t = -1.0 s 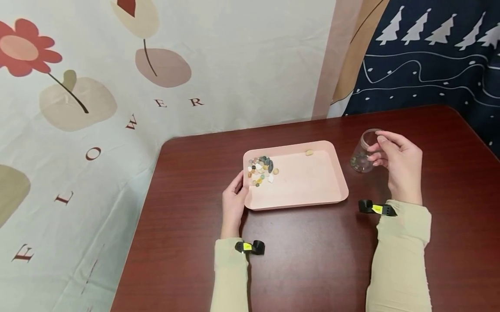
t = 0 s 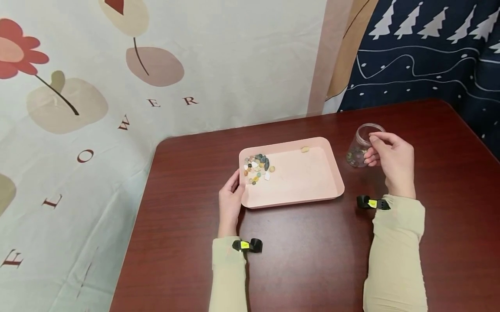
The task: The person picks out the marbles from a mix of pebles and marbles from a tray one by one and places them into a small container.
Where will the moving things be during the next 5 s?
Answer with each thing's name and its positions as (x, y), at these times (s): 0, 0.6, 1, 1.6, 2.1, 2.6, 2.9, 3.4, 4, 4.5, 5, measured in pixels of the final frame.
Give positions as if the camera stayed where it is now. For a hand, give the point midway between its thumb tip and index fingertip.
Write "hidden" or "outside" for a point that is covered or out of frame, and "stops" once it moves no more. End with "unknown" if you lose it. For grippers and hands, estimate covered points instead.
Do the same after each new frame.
right hand: (366, 136) (366, 135) (367, 134) (369, 131) (358, 130) (344, 131) (333, 133) (318, 137) (302, 144) (290, 145) (274, 144)

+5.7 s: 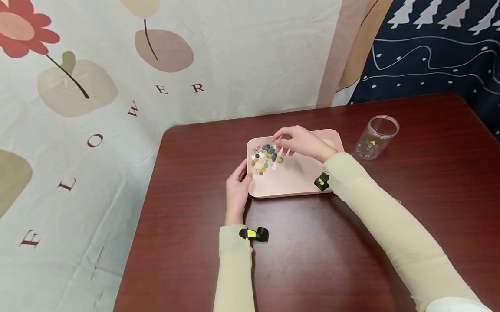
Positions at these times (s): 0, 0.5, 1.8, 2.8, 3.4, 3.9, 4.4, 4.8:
small glass marble: hidden hidden hidden (253, 149) (263, 137) (265, 132) (271, 134) (283, 132)
right hand: (267, 142) (256, 145) (246, 157) (246, 148) (256, 138) (259, 133) (264, 134) (276, 134)

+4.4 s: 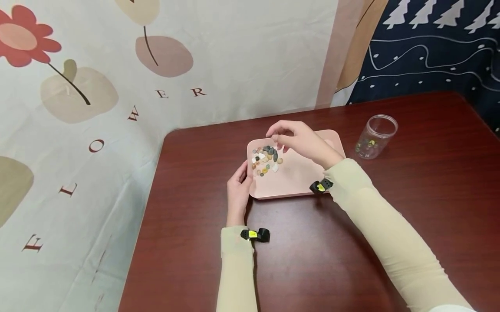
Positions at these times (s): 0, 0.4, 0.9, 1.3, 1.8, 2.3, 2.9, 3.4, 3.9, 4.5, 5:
small glass marble: (270, 135) (282, 134) (296, 139) (307, 139) (320, 136) (341, 129) (364, 124) (375, 125) (381, 126) (384, 129) hidden
right hand: (264, 136) (275, 136) (290, 140) (302, 140) (315, 137) (337, 130) (361, 125) (371, 126) (377, 127) (380, 129) (380, 130)

